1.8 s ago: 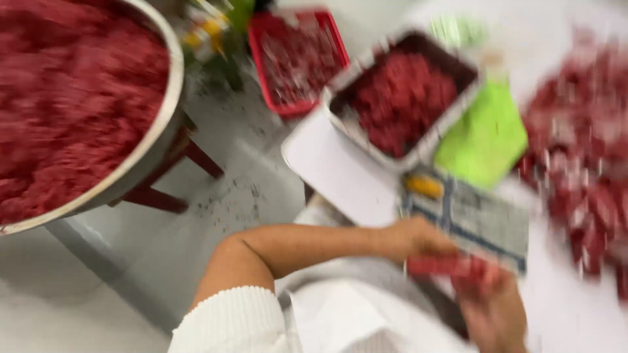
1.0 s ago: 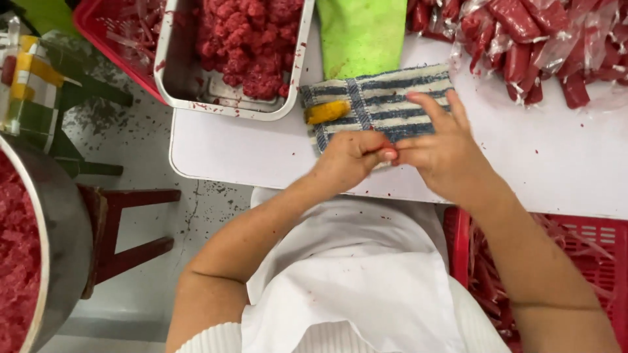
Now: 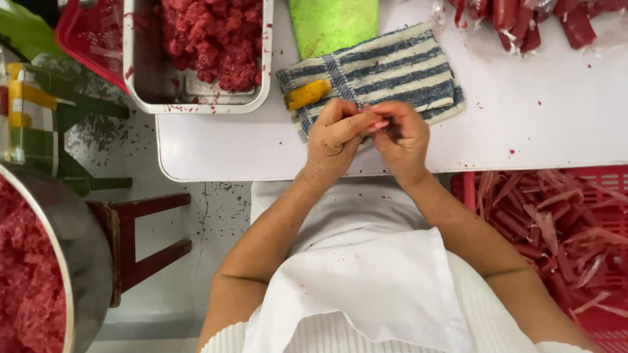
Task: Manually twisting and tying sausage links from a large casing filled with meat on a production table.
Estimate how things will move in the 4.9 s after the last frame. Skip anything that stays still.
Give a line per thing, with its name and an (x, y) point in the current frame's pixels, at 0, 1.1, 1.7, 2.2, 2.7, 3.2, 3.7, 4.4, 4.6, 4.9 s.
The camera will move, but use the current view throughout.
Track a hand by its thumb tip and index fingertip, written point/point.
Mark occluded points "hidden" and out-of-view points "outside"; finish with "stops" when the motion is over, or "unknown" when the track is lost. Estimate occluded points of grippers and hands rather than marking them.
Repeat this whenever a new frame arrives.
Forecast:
red sausage in clear casing: (378, 125) (478, 220) hidden hidden hidden hidden hidden hidden hidden hidden
red sausage in clear casing: hidden hidden hidden (397, 118) (353, 151) (327, 161) (322, 167) (267, 214) (208, 250) (208, 211)
left hand: (376, 126)/(378, 117) (372, 116)/(390, 113) (379, 140)/(388, 134) (409, 128)/(407, 115) (364, 161)/(350, 164) (337, 172)/(324, 176) (339, 177)/(319, 176) (260, 222)/(264, 222) (210, 245)/(207, 251) (202, 223)/(232, 225)
right hand: (367, 125)/(377, 107) (474, 222)/(471, 219) outside (434, 75)/(397, 81) (369, 157)/(361, 128) (344, 151)/(355, 159) (336, 146)/(341, 156) (308, 168)/(316, 150) (434, 50)/(421, 64) (264, 75)/(230, 43)

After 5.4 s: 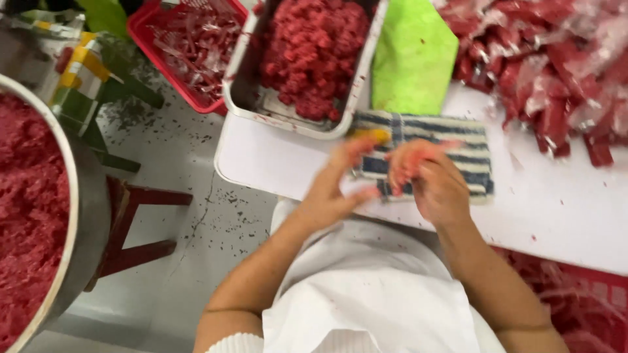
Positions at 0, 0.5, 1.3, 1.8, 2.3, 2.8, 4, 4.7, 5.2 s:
red sausage in clear casing: (404, 167) (419, 179) (438, 158) (389, 182) (401, 222) (422, 156) (430, 182) hidden hidden
left hand: (389, 201)/(381, 144) (452, 164)/(460, 156) (429, 160)/(471, 147) (372, 194)/(379, 208) (408, 204)/(413, 206) (422, 181)/(423, 191) (427, 188)/(430, 175) (459, 158)/(501, 151) (556, 88)/(551, 89)
right hand: (418, 165)/(407, 173) (418, 178)/(416, 190) (429, 171)/(424, 186) (378, 194)/(374, 190) (431, 214)/(428, 211) (429, 173)/(429, 176) (418, 186)/(444, 162) (531, 321)/(523, 287) (498, 233)/(500, 201)

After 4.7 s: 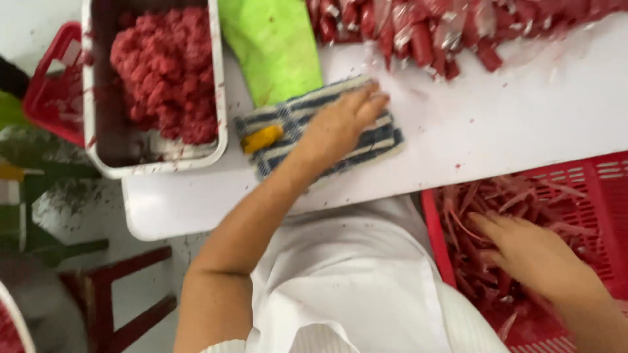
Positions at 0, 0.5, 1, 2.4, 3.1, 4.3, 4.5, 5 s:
red sausage in clear casing: hidden (375, 39) (307, 185) (319, 186) (324, 156) (319, 222) (320, 232) (297, 132)
left hand: (354, 120)/(385, 99) (385, 23)/(383, 25) (311, 159)/(315, 183) (301, 95)/(304, 115) (315, 132)/(299, 104) (310, 231)/(316, 235) (311, 199)/(320, 197) (317, 158)/(320, 170)
right hand: (480, 246)/(466, 215) (406, 183)/(400, 150) (355, 114)/(350, 139) (327, 167)/(327, 180) (350, 120)/(327, 125) (341, 231)/(333, 238) (345, 209)/(345, 206) (314, 148)/(314, 149)

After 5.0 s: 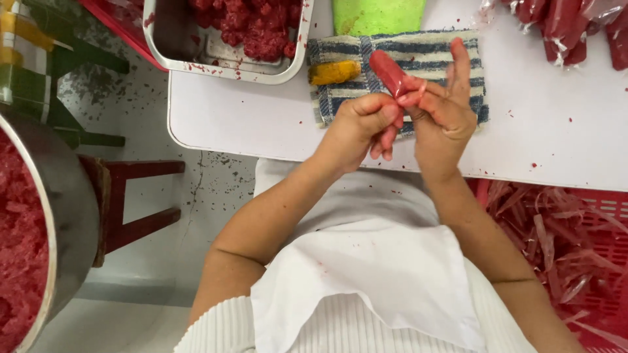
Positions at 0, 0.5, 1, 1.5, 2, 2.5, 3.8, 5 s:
red sausage in clear casing: (390, 76) (402, 128) (412, 125) (445, 133) (500, 185) hidden hidden hidden
red sausage in clear casing: hidden hidden hidden hidden hidden hidden (387, 144) (290, 178)
left hand: (400, 113)/(397, 127) (413, 164)/(399, 121) (414, 154)/(406, 112) (467, 166)/(489, 109) (530, 126)/(524, 121) outside (402, 152)/(379, 155) (291, 191)/(274, 194)
right hand: (404, 100)/(405, 101) (411, 125)/(400, 142) (409, 120)/(423, 109) (440, 136)/(430, 117) (483, 176)/(466, 171) (480, 231)/(476, 200) (408, 135)/(399, 120) (374, 168)/(371, 103)

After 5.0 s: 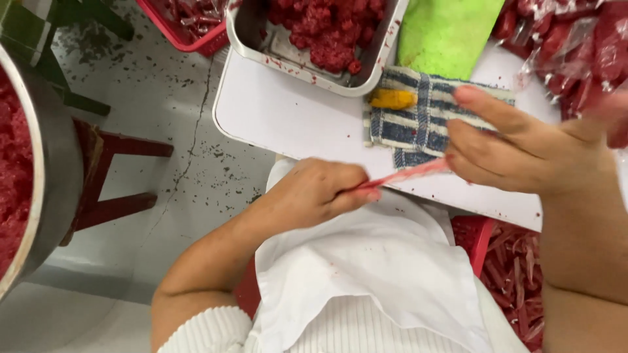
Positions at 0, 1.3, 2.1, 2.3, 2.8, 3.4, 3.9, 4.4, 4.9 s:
red sausage in clear casing: (363, 186) (458, 160) (463, 140) (457, 165) (457, 127) (472, 151) (463, 132) (481, 130) (502, 219)
left hand: (375, 199)/(348, 198) (520, 101)/(513, 117) (432, 167)/(431, 184) (440, 182)/(430, 187) (472, 159)/(460, 178) (479, 179)/(465, 150) (460, 165)/(454, 141) (487, 151)/(492, 106) (501, 197)/(495, 192)
right hand: (441, 191)/(456, 133) (476, 136)/(481, 159) (427, 164)/(426, 160) (461, 189)/(453, 190) (472, 138)/(472, 143) (473, 154)/(469, 161) (469, 132)/(475, 124) (474, 140)/(503, 119) (502, 217)/(489, 220)

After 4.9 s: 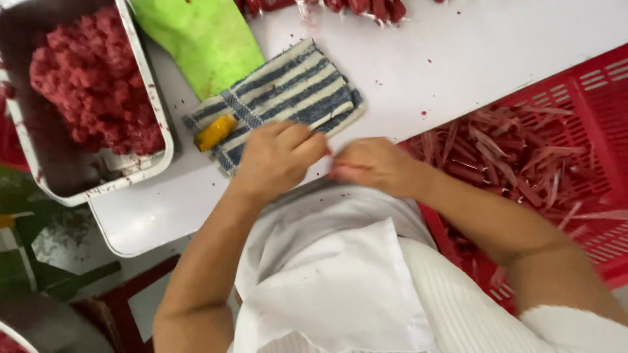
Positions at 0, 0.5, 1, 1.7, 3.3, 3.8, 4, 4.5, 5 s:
red sausage in clear casing: hidden hidden hidden (286, 136) (187, 254) (195, 230) (209, 183) (313, 153) (287, 154)
left hand: (324, 155)/(329, 149) (325, 137)/(328, 119) (302, 127)/(296, 99) (290, 152)/(286, 142) (181, 252)/(193, 256) (183, 189)/(195, 194) (211, 202)/(196, 155) (268, 125)/(271, 121) (274, 166)/(305, 175)
right hand: (335, 173)/(339, 177) outside unknown

